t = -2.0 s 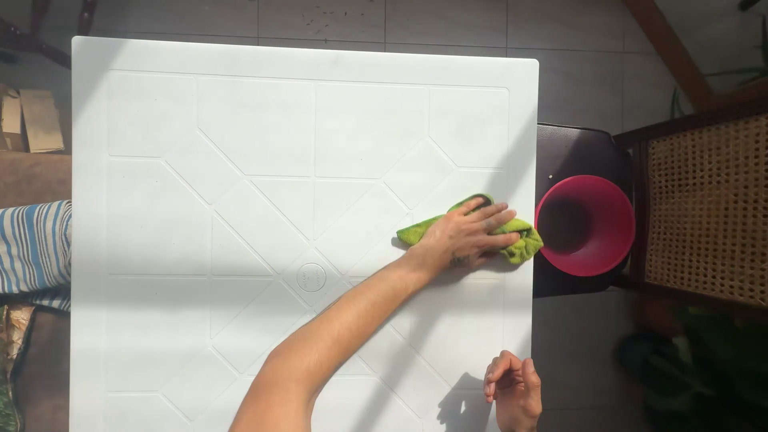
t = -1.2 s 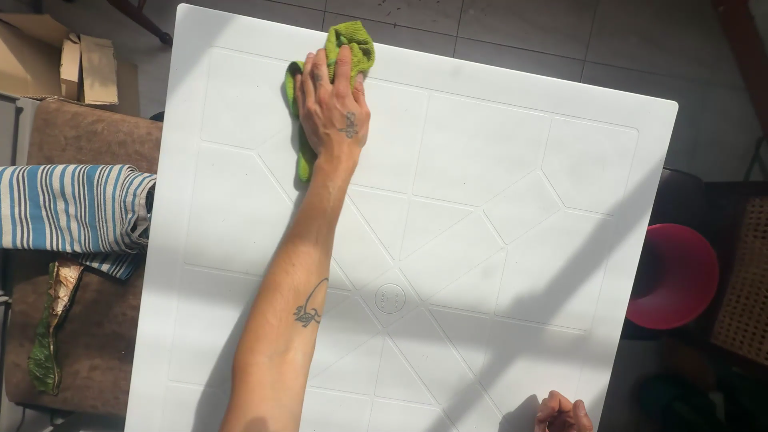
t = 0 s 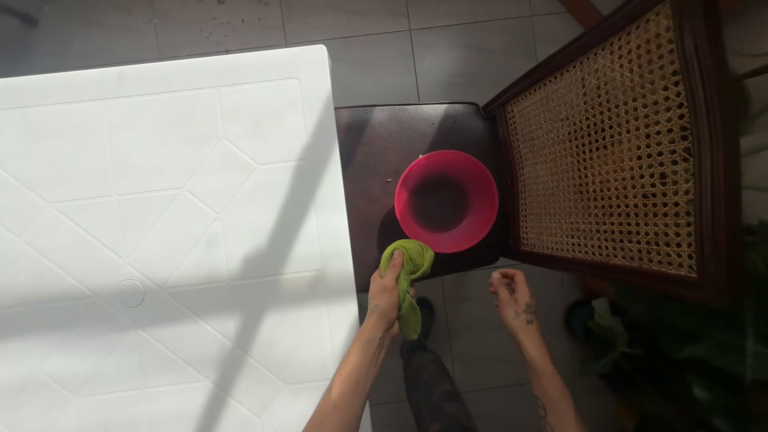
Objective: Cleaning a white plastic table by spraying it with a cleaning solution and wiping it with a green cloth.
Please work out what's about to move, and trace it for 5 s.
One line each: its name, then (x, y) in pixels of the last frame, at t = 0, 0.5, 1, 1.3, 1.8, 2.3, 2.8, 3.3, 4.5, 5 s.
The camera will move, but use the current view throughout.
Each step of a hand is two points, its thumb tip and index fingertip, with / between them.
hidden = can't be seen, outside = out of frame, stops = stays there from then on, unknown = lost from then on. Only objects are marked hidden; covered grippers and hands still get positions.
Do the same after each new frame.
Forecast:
green cloth: (407, 276) (441, 308) (423, 364) outside outside outside outside outside outside outside
left hand: (398, 253)/(411, 261) (451, 267)/(445, 271) (416, 379)/(412, 351) outside outside outside outside outside outside outside
right hand: (494, 271)/(496, 273) (441, 292)/(452, 282) (442, 345)/(423, 342) (440, 390)/(448, 381) outside outside outside outside outside outside

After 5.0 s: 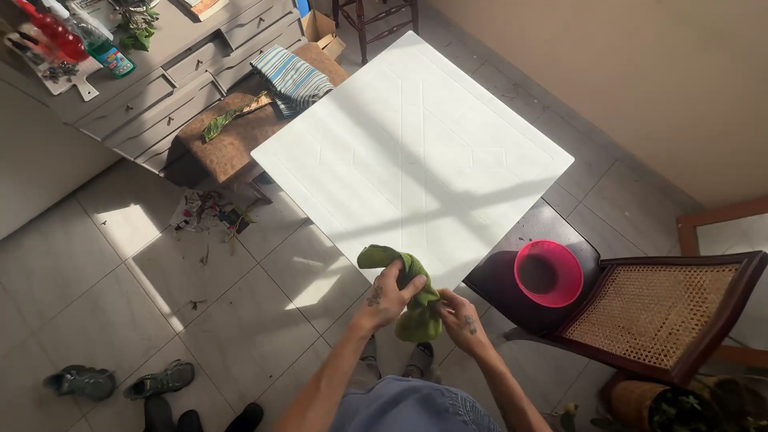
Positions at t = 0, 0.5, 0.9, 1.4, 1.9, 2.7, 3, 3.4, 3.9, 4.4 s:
green cloth: (408, 288) (414, 268) (401, 230) (392, 225) (393, 145) (327, 139) (474, 118) (493, 103) (338, 94) (476, 73)
left hand: (422, 275)/(404, 280) (372, 251)/(358, 240) (336, 264)/(340, 263) (306, 249)/(311, 251) (300, 150)/(303, 146) (291, 139)/(293, 132) (291, 139)/(293, 133) (290, 138)/(292, 135) (287, 142)/(288, 141) (303, 125)/(312, 125)
right hand: (442, 298)/(434, 297) (446, 247)/(450, 256) (417, 234)/(424, 239) (369, 228)/(385, 214) (403, 143)/(411, 131) (327, 140)/(324, 126) (482, 120)/(493, 112) (476, 79)/(490, 78) (321, 89)/(325, 95) (473, 64)/(476, 69)

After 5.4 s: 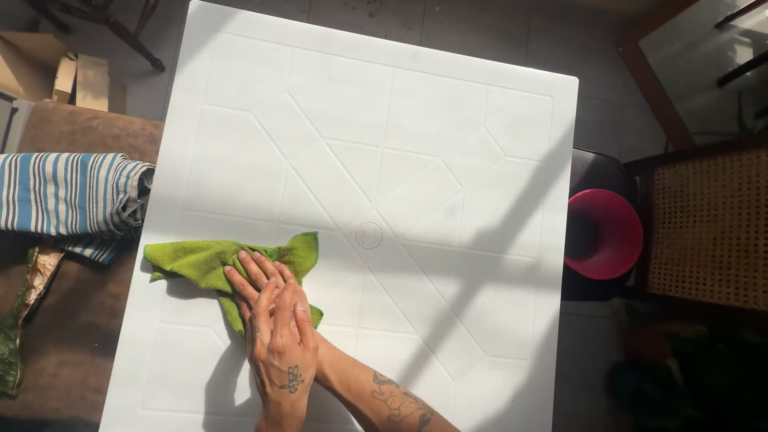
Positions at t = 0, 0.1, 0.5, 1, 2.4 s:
green cloth: (238, 271) (261, 264) (536, 302) outside (523, 255)
left hand: (288, 309)/(289, 289) (282, 332)/(281, 312) outside (264, 425)/(226, 429) (256, 332)/(213, 339)
right hand: (251, 297)/(239, 264) (289, 264)/(282, 233) (530, 346)/(541, 336) (532, 421)/(551, 431) (501, 289)/(500, 273)

